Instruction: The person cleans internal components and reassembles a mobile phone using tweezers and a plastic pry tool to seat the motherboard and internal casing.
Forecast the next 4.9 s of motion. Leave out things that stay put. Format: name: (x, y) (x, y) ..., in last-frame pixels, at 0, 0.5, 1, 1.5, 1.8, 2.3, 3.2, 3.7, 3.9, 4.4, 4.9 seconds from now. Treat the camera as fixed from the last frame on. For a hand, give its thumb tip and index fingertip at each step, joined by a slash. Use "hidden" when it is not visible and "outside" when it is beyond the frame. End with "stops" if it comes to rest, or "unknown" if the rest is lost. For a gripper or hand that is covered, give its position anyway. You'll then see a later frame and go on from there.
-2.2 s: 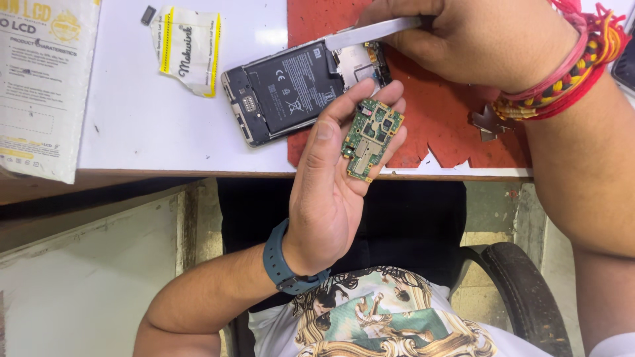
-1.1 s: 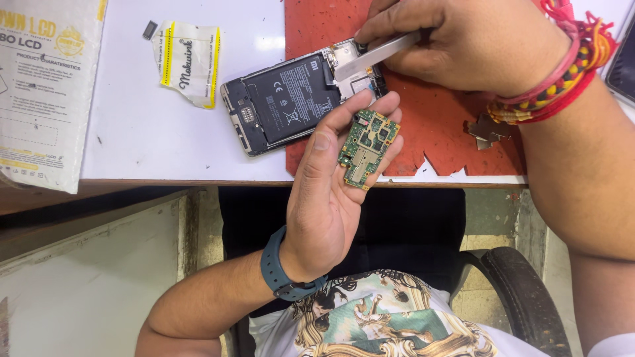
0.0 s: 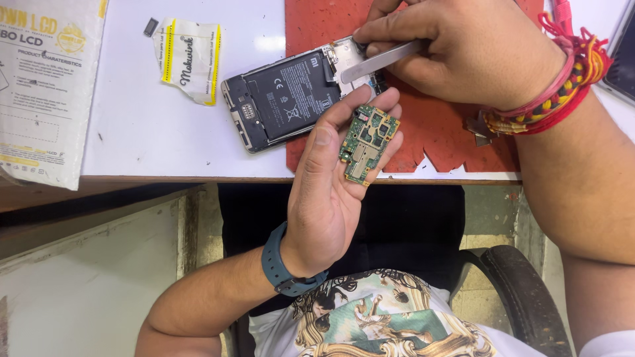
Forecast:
metal tweezers: (383, 60) (379, 68) (387, 57) (421, 8) (392, 49) (398, 61) (480, 57) (393, 304) (391, 309) (394, 315) (416, 271)
green phone motherboard: (369, 144) (369, 144) (370, 144) (370, 143) (371, 142) (372, 143) (373, 139) (355, 211) (352, 213) (356, 219) (361, 225)
small black camera module: (362, 42) (361, 41) (364, 41) (375, 19) (365, 41) (364, 43) (371, 37) stops
right hand: (394, 61)/(371, 32) (376, 56)/(383, 39) (384, 47)/(383, 41) (405, 26)/(407, 13) (391, 43)/(392, 36) (391, 48)/(386, 35) (440, 67)/(439, 51) (360, 254)/(363, 224) (359, 261)/(368, 229) (361, 274)/(372, 241) (368, 257)/(373, 232)

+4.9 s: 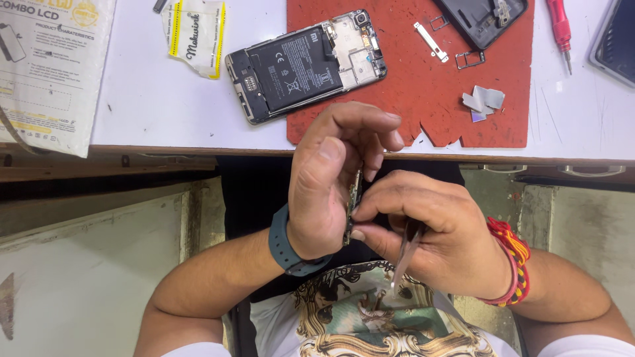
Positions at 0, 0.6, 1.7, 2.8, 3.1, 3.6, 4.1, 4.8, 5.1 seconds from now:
metal tweezers: (407, 254) (403, 241) (395, 236) (406, 212) (402, 203) (414, 209) (392, 212) (386, 230) (398, 232)
green phone motherboard: (352, 206) (356, 208) (354, 204) (350, 221) (352, 227) (336, 192) hidden hidden hidden
left hand: (325, 143)/(383, 134) (340, 157)/(386, 128) (344, 159)/(385, 119) (341, 176)/(375, 110) (348, 187)/(382, 111) (316, 204)/(351, 115) (330, 299)/(374, 182) (326, 316)/(360, 195) (318, 313)/(342, 181)
right hand: (361, 240)/(365, 215) (367, 245)/(372, 226) (368, 238)/(372, 219) (359, 241)/(363, 217) (365, 241)/(366, 229) (365, 220)/(354, 204) (361, 220)/(367, 208) (356, 223)/(363, 211) (355, 217)/(348, 197)

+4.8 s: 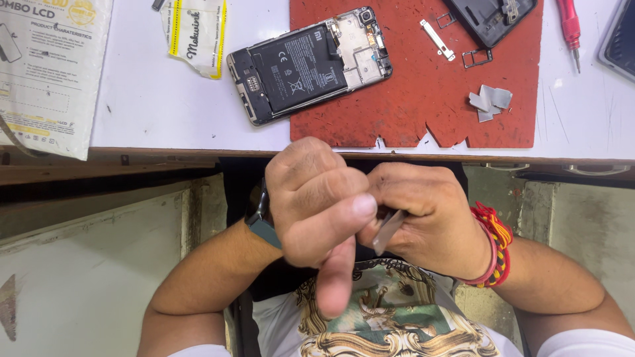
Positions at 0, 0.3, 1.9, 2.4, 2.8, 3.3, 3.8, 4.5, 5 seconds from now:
metal tweezers: (390, 229) (403, 231) hidden hidden hidden hidden outside (430, 101) (496, 2)
green phone motherboard: hidden hidden (299, 166) (303, 175) (306, 174) (312, 175) (301, 181) (332, 119) (388, 28)
left hand: (332, 317)/(368, 193) (324, 314)/(350, 179) (263, 130)/(296, 65) (279, 128)/(310, 67) (285, 131)/(313, 70) (289, 130)/(315, 74) (261, 105)/(295, 71) (273, 92)/(285, 57) (322, 89)/(305, 54)
right hand: (360, 222)/(367, 210) (360, 215)/(353, 196) unknown

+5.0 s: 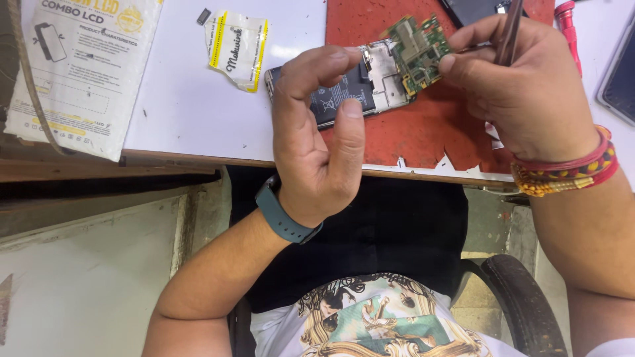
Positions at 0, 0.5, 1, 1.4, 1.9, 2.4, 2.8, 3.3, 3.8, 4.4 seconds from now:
metal tweezers: (511, 35) (500, 54) (572, 81) (497, 124) (422, 106) (408, 88) (415, 89) (465, 94) (570, 124) (594, 66)
green phone motherboard: (421, 54) (412, 81) (406, 84) (406, 84) (421, 70) (404, 54) (406, 51) (459, 52) (532, 84) (599, 55)
open phone chassis with battery: (341, 86) (341, 86) (341, 86) (341, 86) (342, 79) (337, 81) (337, 84) (338, 83) (345, 84) (354, 91)
white and yellow Mokwink packet: (237, 50) (237, 50) (237, 50) (237, 50) (236, 34) (248, 40) (257, 42) stops
left hand: (352, 104)/(340, 72) (361, 105)/(354, 72) (370, 105)/(374, 91) (370, 101)/(371, 86) (366, 121)/(340, 34) (370, 121)/(344, 34) (371, 122)/(344, 32) (368, 127)/(342, 37) (369, 129)/(356, 55) (368, 136)/(372, 64)
right hand: (452, 62)/(456, 49) (445, 87)/(447, 65) (512, 97)/(520, 77) (467, 135)/(474, 95) (414, 127)/(417, 72) (388, 112)/(412, 60) (390, 109)/(412, 64) (440, 107)/(460, 61) (535, 125)/(546, 96) (557, 79)/(587, 50)

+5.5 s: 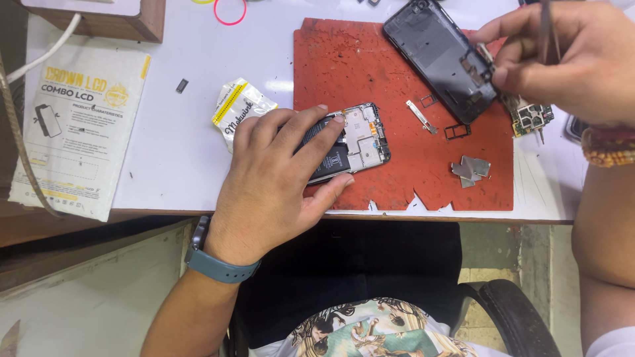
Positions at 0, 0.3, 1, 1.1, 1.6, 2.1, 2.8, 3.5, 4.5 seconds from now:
metal tweezers: (549, 32) (449, 95) (391, 133) (396, 130) (399, 125) (387, 136) (400, 149) (397, 141) (412, 128)
narrow black and silver internal casing: (480, 67) (407, 131) (376, 132) (376, 133) (375, 132) (372, 134) (368, 127) (374, 132) (372, 127)
left hand: (346, 184)/(337, 123) (347, 186)/(339, 125) (346, 186)/(338, 124) (348, 186)/(339, 125) (346, 185)/(338, 125) (344, 183)/(337, 131) (347, 187)/(370, 135) (351, 188)/(373, 135) (374, 169)/(377, 133)
right hand: (503, 78)/(482, 45) (424, 125)/(398, 98) (387, 160)/(370, 99) (389, 164)/(368, 101) (393, 173)/(366, 104) (386, 178)/(365, 107) (400, 166)/(382, 120) (402, 140)/(378, 110) (390, 148)/(382, 143)

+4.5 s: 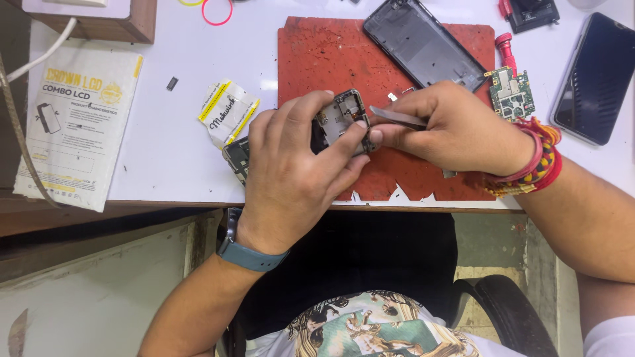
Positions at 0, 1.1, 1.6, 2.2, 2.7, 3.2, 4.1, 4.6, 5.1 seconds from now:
metal tweezers: (399, 117) (429, 141) (425, 125) (413, 98) (412, 109) (516, 18) (449, 73) (459, 73) (480, 15)
open phone chassis with battery: (303, 139) (325, 128) (326, 115) (323, 120) (315, 131) stops
narrow black and silver internal casing: (358, 117) (374, 111) (375, 101) (373, 101) (366, 112) stops
left hand: (361, 159)/(361, 122) (361, 95)/(367, 82) (385, 87)/(377, 79) (361, 98)/(350, 46) (325, 175)/(314, 92) (325, 175)/(315, 109) (326, 173)/(319, 117) stops
right hand: (377, 138)/(370, 134) (383, 142)/(382, 145) (383, 127)/(382, 118) (379, 118)/(377, 127) (393, 117)/(402, 104) (481, 42)/(486, 37) (447, 95)/(458, 75) (452, 93)/(443, 76) (468, 41)/(470, 29)

